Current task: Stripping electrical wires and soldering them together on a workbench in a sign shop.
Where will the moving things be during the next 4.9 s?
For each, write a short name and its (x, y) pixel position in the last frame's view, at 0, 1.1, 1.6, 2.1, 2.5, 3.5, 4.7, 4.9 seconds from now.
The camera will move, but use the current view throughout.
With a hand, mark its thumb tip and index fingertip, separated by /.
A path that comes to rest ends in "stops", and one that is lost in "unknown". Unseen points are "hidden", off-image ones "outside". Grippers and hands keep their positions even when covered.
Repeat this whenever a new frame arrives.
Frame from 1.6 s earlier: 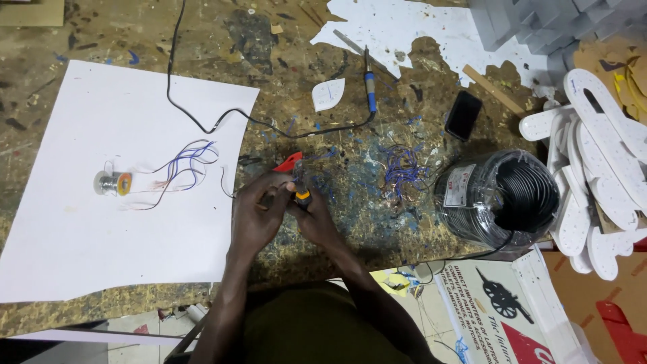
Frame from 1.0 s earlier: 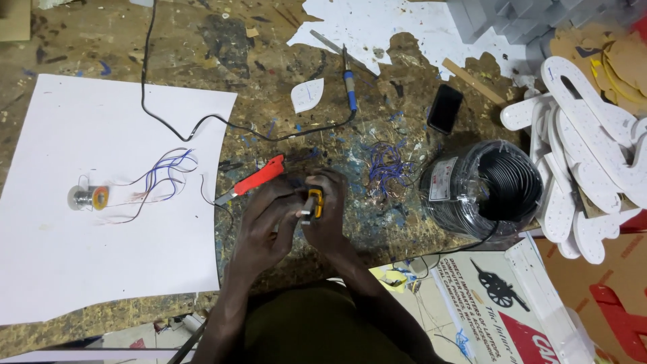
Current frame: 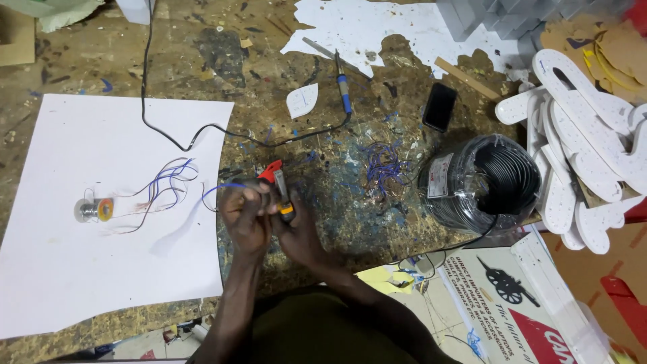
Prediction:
orange and black pliers: (285, 204) (305, 185) (305, 174) (310, 194) (298, 196) hidden (289, 188) (304, 191)
short blue wire: (228, 186) (270, 152) (286, 180) (283, 181) (289, 161) hidden hidden hidden
short black wire: (207, 205) (207, 205) (207, 205) (207, 205) (207, 205) (207, 205) (274, 187) (293, 192)
left hand: (251, 188)/(262, 193) (266, 190)/(267, 192) (274, 200)/(269, 199) (272, 180)/(276, 168) (286, 176)/(291, 175) (358, 154)/(351, 130) (271, 185)/(276, 179) (295, 194)/(297, 186)
right hand: (272, 208)/(271, 195) (301, 190)/(309, 163) (299, 181)/(309, 158) (295, 186)/(293, 181) (285, 198)/(281, 184) (312, 205)/(311, 196) (274, 189)/(279, 173) (288, 200)/(299, 169)

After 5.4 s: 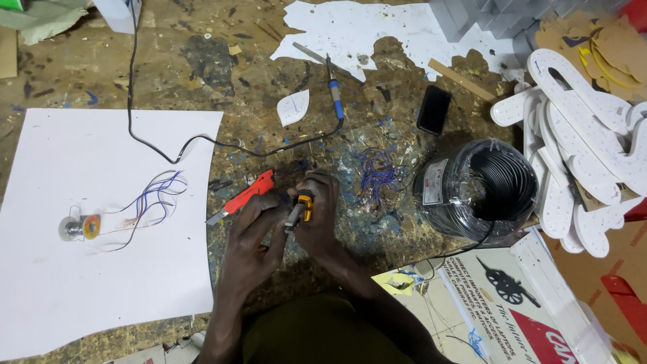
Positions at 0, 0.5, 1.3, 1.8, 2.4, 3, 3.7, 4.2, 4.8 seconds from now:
orange and black pliers: (301, 208) (290, 198) (309, 190) (303, 190) (306, 179) (316, 181) (273, 220) (265, 202) (283, 215)
short black wire: (286, 217) (267, 192) (256, 169) (250, 158) (282, 168) (280, 187) (245, 198) (216, 194) hidden
left hand: (285, 214)/(295, 209) (272, 196)/(279, 192) (228, 166)/(230, 181) (252, 168)/(266, 175) (271, 185)/(272, 206) (263, 185)/(273, 186) (242, 198)/(255, 201) (202, 185)/(220, 197) (366, 166)/(374, 184)
right hand: (302, 189)/(302, 176) (277, 201)/(276, 188) (295, 189)/(298, 186) (293, 192)/(292, 184) (293, 179)/(306, 156) (302, 180)/(302, 175) (260, 222)/(256, 209) (240, 214)/(241, 204) (290, 230)/(288, 225)

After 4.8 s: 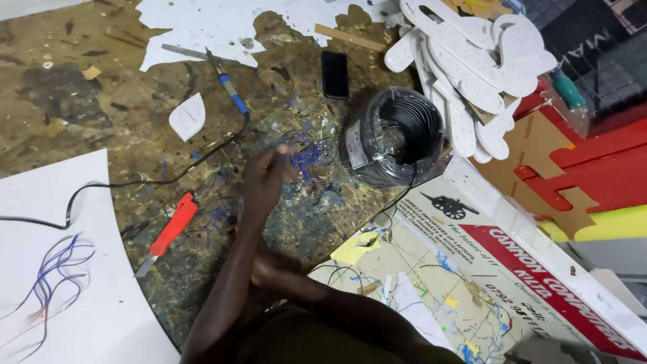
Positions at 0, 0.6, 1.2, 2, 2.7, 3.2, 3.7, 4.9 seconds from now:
orange and black pliers: (227, 222) (250, 227) (236, 232) (125, 115) stops
red utility knife: (171, 231) (188, 201) (151, 200) (94, 112) (83, 119) stops
left hand: (283, 146)/(299, 161) (192, 214)/(185, 205) (159, 213)/(144, 201) (108, 119)/(108, 125) (178, 178)/(161, 166) (174, 182)/(156, 173) (191, 166)/(180, 157) (204, 217)/(177, 203)
right hand: (238, 234)/(236, 230) (252, 241)/(229, 212) (210, 232)/(208, 226) (180, 155)/(174, 147) (205, 177)/(207, 157) (198, 171)/(202, 167) (183, 170)/(172, 154) (245, 183)/(250, 163)

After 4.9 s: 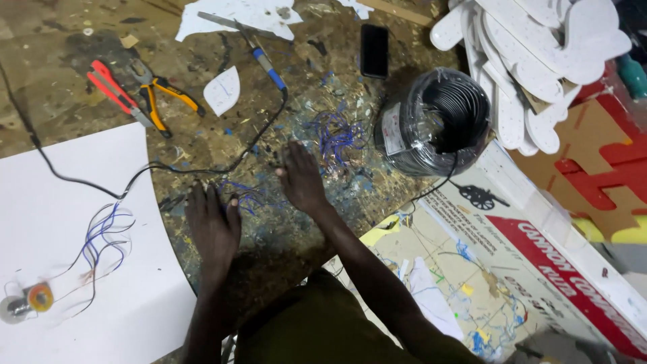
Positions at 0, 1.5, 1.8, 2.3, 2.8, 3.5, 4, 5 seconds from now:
blue-handled soldering iron: (263, 62) (263, 62) (263, 62) (263, 62) (263, 62) (263, 62) (263, 62) (257, 164)
blue wire insulation scraps: (246, 196) (260, 236) (319, 261) (373, 297) hidden hidden hidden hidden
left hand: (237, 201)/(211, 186) (267, 237)/(248, 213) (283, 233)/(285, 220) (332, 275)/(333, 255) (283, 249)/(294, 233) (187, 188)/(191, 161) (237, 154)/(239, 147) (270, 150)/(279, 152)
right hand: (276, 169)/(282, 148) (261, 232)/(250, 220) (327, 234)/(316, 223) (357, 263)/(348, 256) (326, 266)/(313, 252) (227, 184)/(217, 178) (247, 104)/(247, 91) (291, 168)/(282, 141)

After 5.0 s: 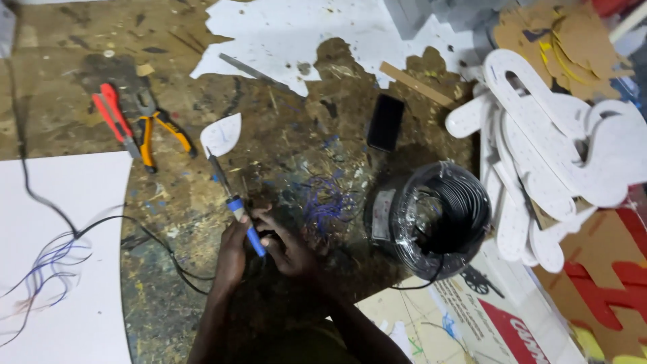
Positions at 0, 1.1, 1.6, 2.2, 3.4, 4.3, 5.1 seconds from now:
blue-handled soldering iron: (240, 213) (199, 248) (194, 259) (191, 258) (274, 203) (224, 233) (252, 214)
solder spool with orange label: outside outside outside outside hidden (123, 262) (123, 262)
loose bunch of blue and black wires: (49, 271) (49, 271) outside outside stops
left hand: (247, 214)/(258, 215) (97, 325)/(91, 299) outside outside (140, 283)/(130, 268) (156, 288)/(160, 274) (130, 280)/(140, 269)
right hand: (261, 240)/(259, 210) (145, 280)/(158, 279) (127, 292)/(144, 292) (130, 292)/(146, 289) (211, 233)/(226, 234) (177, 260)/(184, 263) (196, 250)/(203, 239)

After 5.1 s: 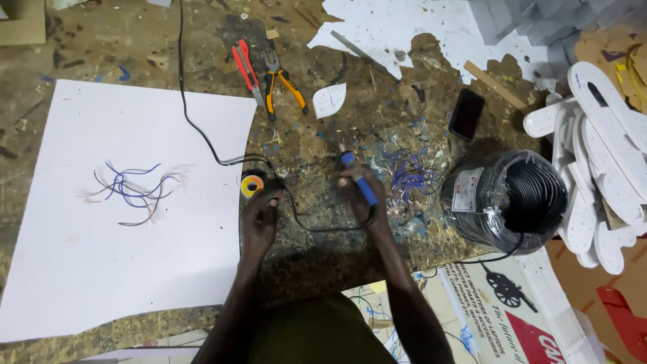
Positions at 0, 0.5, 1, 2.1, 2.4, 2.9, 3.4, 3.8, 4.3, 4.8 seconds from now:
blue-handled soldering iron: (354, 171) (421, 168) (526, 107) (381, 166) (372, 170) (340, 164) (339, 149) (337, 158) (381, 172) (450, 141)
left hand: (272, 199)/(283, 190) (282, 197)/(289, 188) (300, 190)/(305, 186) (295, 198)/(293, 184) (316, 180)/(313, 156) (336, 184)/(344, 169) (351, 158)/(355, 153) (348, 164)/(350, 166) (378, 189)/(383, 180) (435, 220)/(436, 193)
right hand: (336, 179)/(341, 173) (418, 145)/(416, 173) (564, 94)/(547, 96) (373, 153)/(369, 143) (370, 181)/(366, 165) (357, 199)/(344, 178) (367, 184)/(380, 156) (348, 191)/(346, 181) (394, 177)/(389, 175) (473, 153)/(458, 139)

